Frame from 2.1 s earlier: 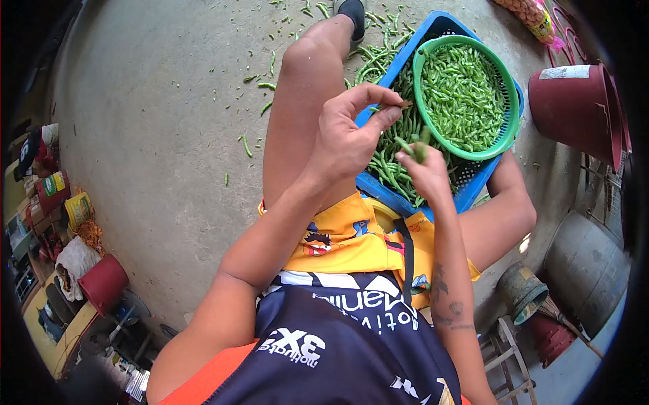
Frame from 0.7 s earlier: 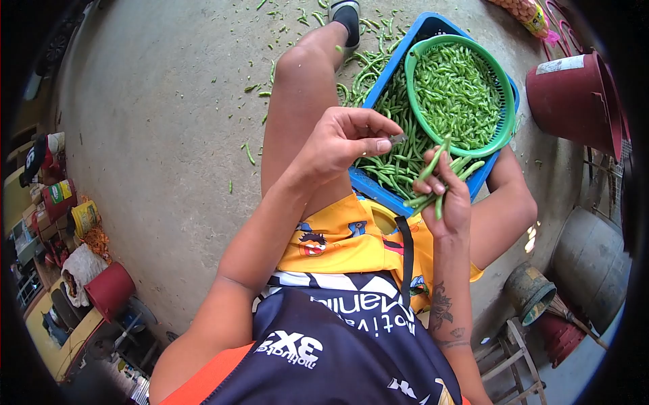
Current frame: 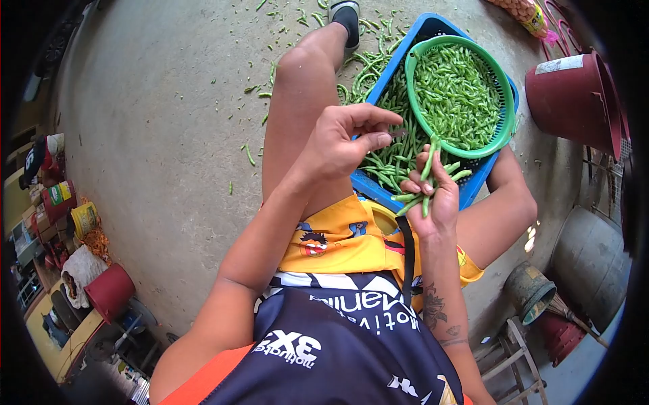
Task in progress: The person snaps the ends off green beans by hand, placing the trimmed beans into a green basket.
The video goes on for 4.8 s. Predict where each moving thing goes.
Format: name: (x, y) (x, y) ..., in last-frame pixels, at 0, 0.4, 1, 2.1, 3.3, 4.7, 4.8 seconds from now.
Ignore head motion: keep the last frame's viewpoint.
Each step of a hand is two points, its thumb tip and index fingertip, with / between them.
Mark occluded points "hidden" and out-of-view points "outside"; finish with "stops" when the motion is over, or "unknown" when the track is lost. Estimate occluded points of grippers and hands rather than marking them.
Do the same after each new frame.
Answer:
small metal blade: (398, 133) (454, 132) (501, 138) (482, 107) (488, 119) (488, 122) (490, 137)
bunch of green beans: (430, 182) (468, 184) (498, 189) (489, 172) (487, 164) stops
left hand: (390, 138)/(399, 126) (446, 129)/(451, 122) (497, 137)/(499, 134) (477, 107)/(482, 108) (480, 117)/(486, 117) (481, 119)/(485, 120) (483, 134)/(488, 136)
right hand: (442, 154)/(429, 148) (476, 158)/(461, 155) (502, 170)/(493, 169) (495, 151)/(489, 149) (494, 145)/(487, 142) stops

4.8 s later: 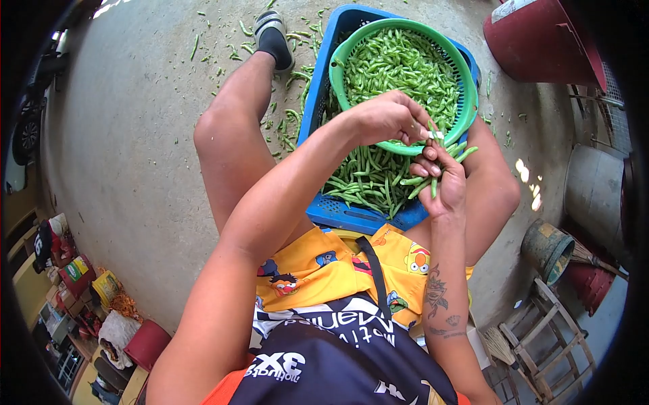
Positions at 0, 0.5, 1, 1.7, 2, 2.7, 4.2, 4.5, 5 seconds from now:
small metal blade: (436, 135) (410, 94) (421, 111) (416, 105) (415, 104) (418, 108) (417, 116) (419, 111) (411, 101)
left hand: (426, 135)/(435, 133) (405, 95)/(407, 83) (411, 116)/(418, 111) (404, 107)/(414, 103) (404, 104)/(414, 100) (408, 108)/(417, 104) (410, 117)/(419, 112) (408, 112)/(416, 107) (401, 100)/(409, 97)
right hand: (440, 140)/(432, 141) (441, 143)/(425, 132) (437, 148)/(425, 144) (446, 156)/(440, 153) (444, 154)/(436, 151) (443, 150)/(433, 147) (441, 147)/(429, 140) stops

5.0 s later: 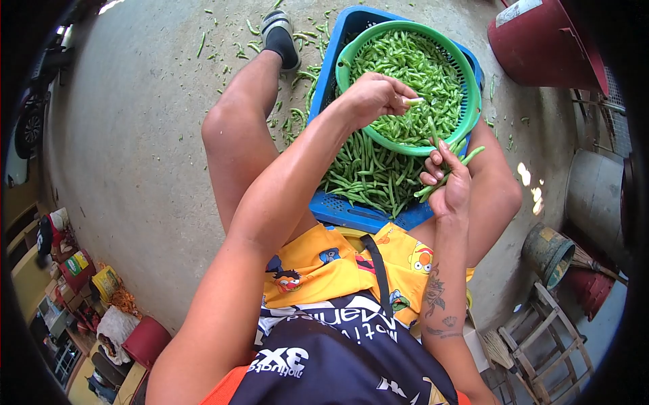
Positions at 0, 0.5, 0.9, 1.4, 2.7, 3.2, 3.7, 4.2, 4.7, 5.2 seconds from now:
small metal blade: (417, 101) (433, 120) (434, 125) (435, 123) (431, 123) (431, 118) (430, 112) (428, 116) (425, 108) (434, 129)
left hand: (407, 101)/(414, 98) (423, 117)/(430, 115) (424, 123)/(432, 121) (421, 122)/(429, 117) (421, 119)/(429, 116) (385, 104)/(388, 104) (424, 117)/(426, 110) (422, 122)/(429, 116) (416, 112)/(425, 106) (422, 132)/(432, 127)

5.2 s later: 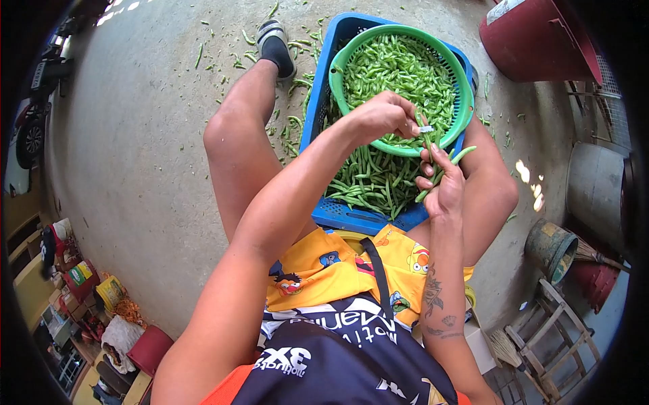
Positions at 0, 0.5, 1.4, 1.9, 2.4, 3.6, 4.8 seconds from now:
small metal blade: (426, 129) (417, 115) (411, 107) (419, 115) (430, 133) (419, 119) (410, 108)
left hand: (414, 132)/(423, 127) (408, 117)/(415, 115) (402, 110)/(409, 106) (407, 120)/(416, 113) (416, 136)/(428, 130) (409, 125)/(417, 117) (400, 112)/(408, 106)

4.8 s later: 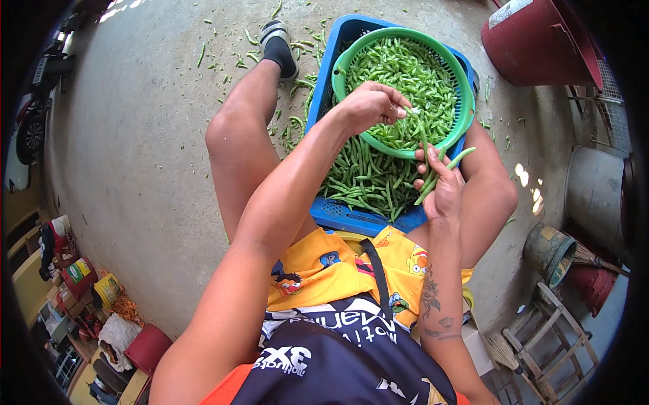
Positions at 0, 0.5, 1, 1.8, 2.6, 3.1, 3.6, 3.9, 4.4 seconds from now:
small metal blade: (413, 110) (427, 130) (415, 109) (421, 124) (410, 105) (420, 118) (414, 106) (427, 130) (427, 129)
left hand: (403, 114)/(410, 109) (416, 129)/(422, 127) (404, 111)/(411, 106) (412, 127)/(420, 124) (403, 108)/(409, 101) (411, 115)/(418, 113) (402, 108)/(407, 102) (413, 128)/(423, 125) (382, 102)/(385, 90)

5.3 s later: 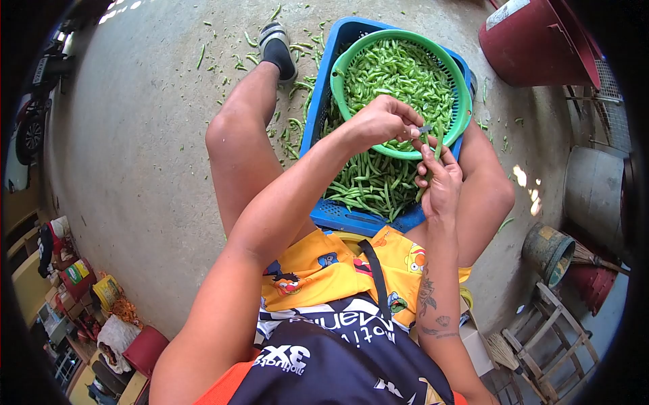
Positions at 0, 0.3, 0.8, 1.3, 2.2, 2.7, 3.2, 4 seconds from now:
small metal blade: (425, 129) (417, 122) (411, 111) (408, 108) (424, 129) (428, 134) (426, 129) (419, 123)
left hand: (418, 134)/(423, 127) (409, 125)/(416, 118) (401, 114)/(408, 111) (398, 114)/(407, 108) (416, 131)/(423, 124) (418, 138)/(427, 133) (415, 136)/(425, 128) (409, 129)/(417, 121)
right hand: (429, 147)/(427, 140) (434, 152)/(428, 148) (438, 154)/(433, 154) (437, 152)/(432, 151) (437, 148)/(431, 147) (437, 147)/(431, 146) (434, 148)/(428, 146) (432, 149)/(427, 149)

